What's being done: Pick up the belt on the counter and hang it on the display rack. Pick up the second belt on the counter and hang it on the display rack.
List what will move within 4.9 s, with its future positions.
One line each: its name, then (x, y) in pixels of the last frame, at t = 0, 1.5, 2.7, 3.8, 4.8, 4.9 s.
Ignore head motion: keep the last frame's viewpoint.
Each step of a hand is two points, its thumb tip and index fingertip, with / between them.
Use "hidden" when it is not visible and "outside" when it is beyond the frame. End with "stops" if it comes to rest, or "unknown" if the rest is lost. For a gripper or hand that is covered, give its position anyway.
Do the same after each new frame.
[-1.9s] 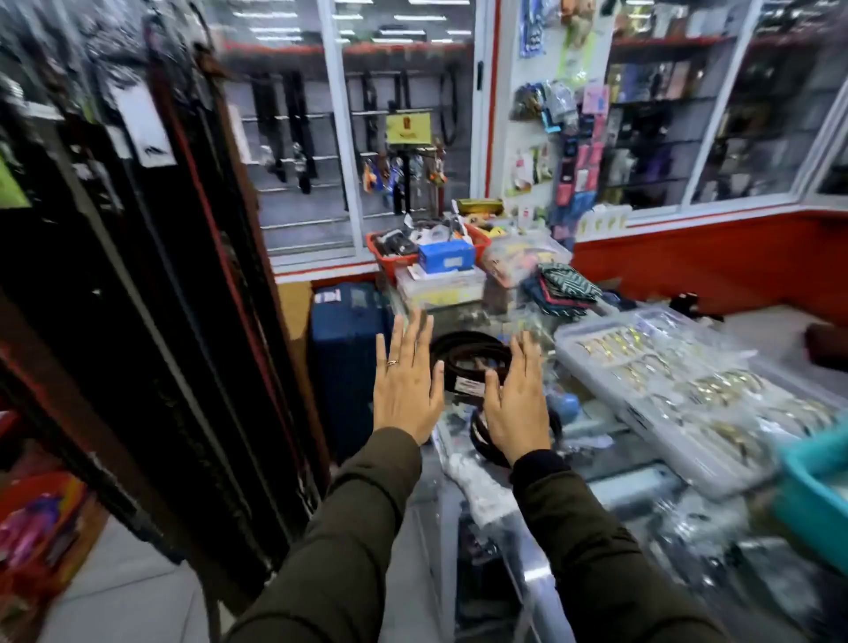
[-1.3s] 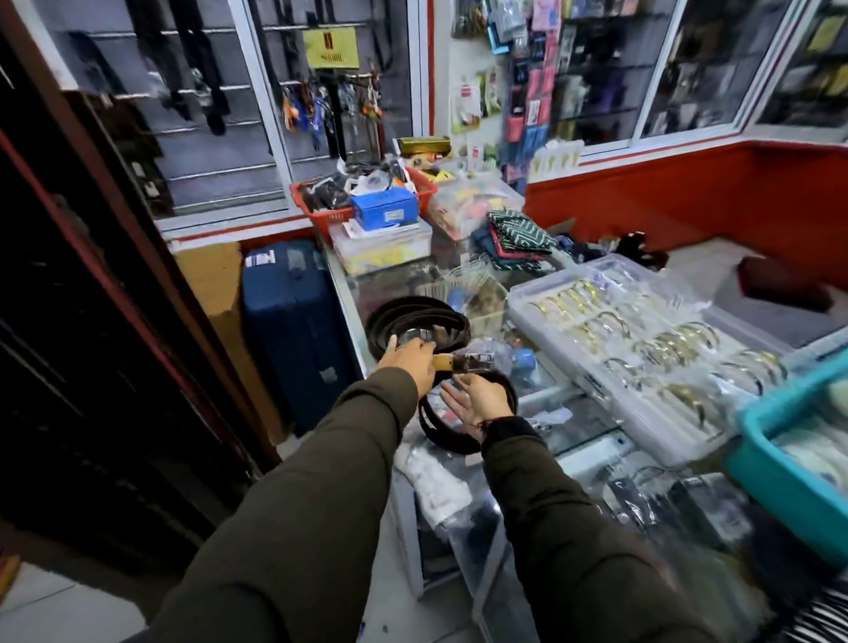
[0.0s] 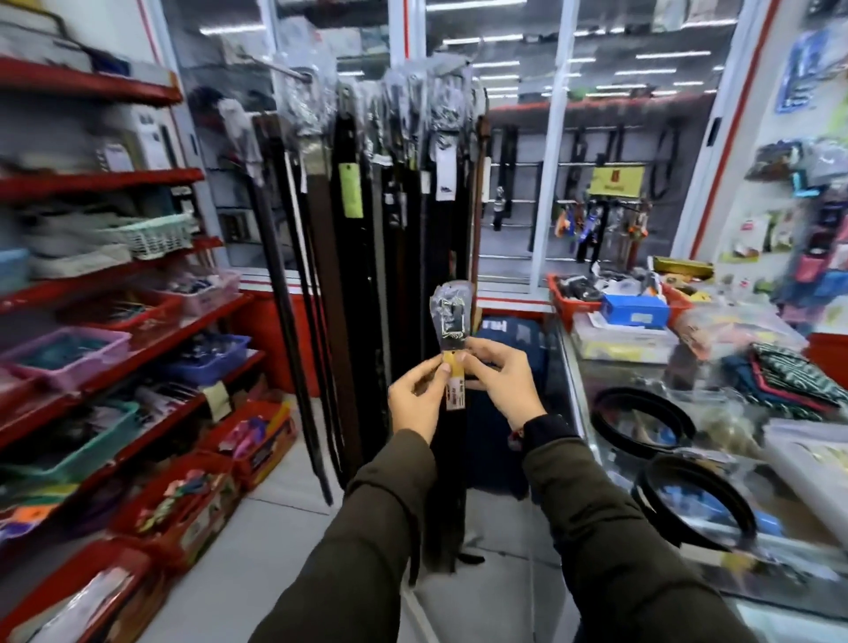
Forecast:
dark brown belt with yellow tag: (450, 424) (293, 280) (300, 288) stops
black belt with yellow and white tag: (694, 501) (694, 501) (694, 501) (686, 500) (466, 463) (450, 475)
left hand: (446, 369)/(445, 358) (250, 105)/(255, 119) (475, 393)/(470, 358) (716, 547)/(711, 550) (467, 412)/(462, 399) (451, 392)/(446, 379)
right hand: (462, 358)/(462, 343) (271, 103)/(272, 108) (521, 396)/(541, 366) (735, 570)/(737, 562) (477, 400)/(480, 382) (460, 381)/(463, 360)

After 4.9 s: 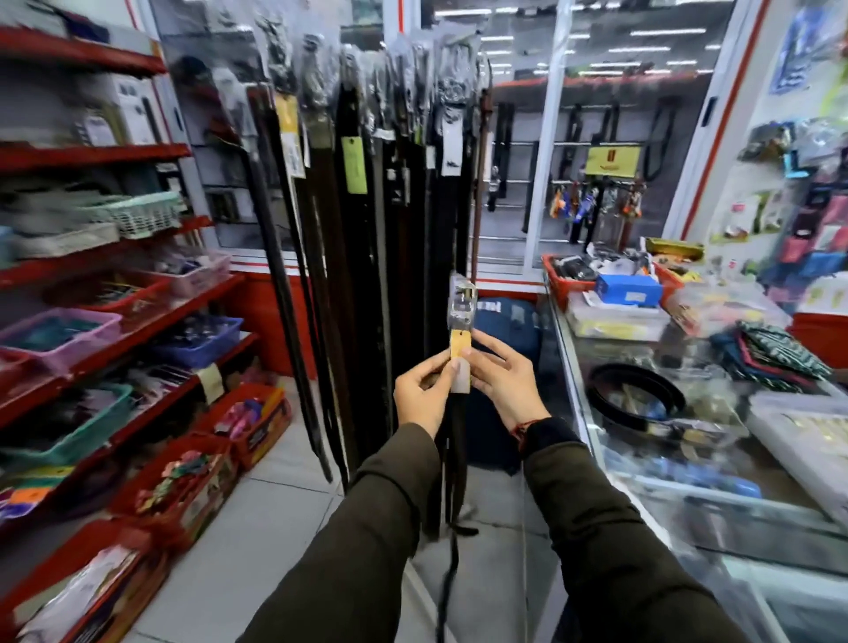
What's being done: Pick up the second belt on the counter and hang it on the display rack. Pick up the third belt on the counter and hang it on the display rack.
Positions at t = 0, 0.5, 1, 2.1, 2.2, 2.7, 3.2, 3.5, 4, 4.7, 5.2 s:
black belt with yellow and white tag: (457, 444) (375, 339) (300, 261) (308, 220) stops
black belt with silver buckle: (636, 396) (636, 396) (636, 396) (636, 396) (636, 396) (633, 392) (633, 394) (617, 389) (579, 366) (500, 364) (473, 250)
left hand: (456, 365)/(451, 353) (354, 230)/(355, 225) (257, 97)/(262, 97) (418, 299)/(411, 252) (440, 318)/(435, 273) (586, 384)/(593, 354) (655, 423)/(650, 420) (644, 408)/(648, 408) (578, 366)/(581, 358) (505, 270)/(500, 265) (483, 125)/(477, 127)
right hand: (466, 354)/(468, 334) (369, 223)/(372, 205) (279, 96)/(286, 85) (446, 285)/(454, 249) (473, 309)/(485, 278) (653, 410)/(676, 425) (682, 446)/(678, 436) (660, 433)/(665, 423) (593, 366)/(599, 355) (525, 267)/(530, 250) (501, 130)/(505, 110)

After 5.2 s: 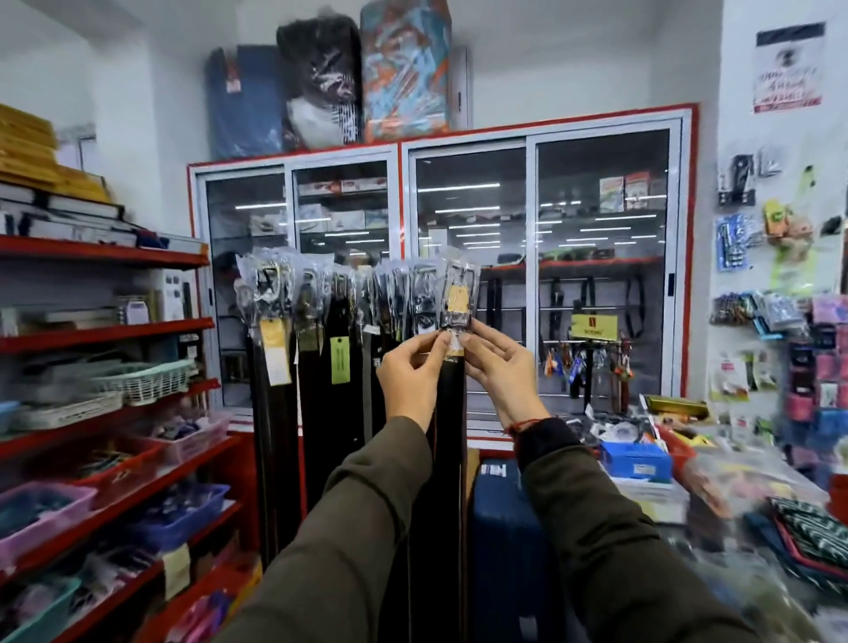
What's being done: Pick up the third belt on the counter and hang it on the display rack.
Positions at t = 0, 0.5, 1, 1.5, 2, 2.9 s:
left hand: (447, 337)/(444, 337) (449, 315)/(450, 325) (433, 327)/(412, 298) (425, 342)/(424, 291) (399, 337)/(404, 292) (283, 342)/(274, 297)
right hand: (463, 342)/(466, 325) (466, 318)/(462, 315) (479, 328)/(487, 296) (445, 331)/(453, 287) (434, 331)/(451, 289) (295, 339)/(303, 297)

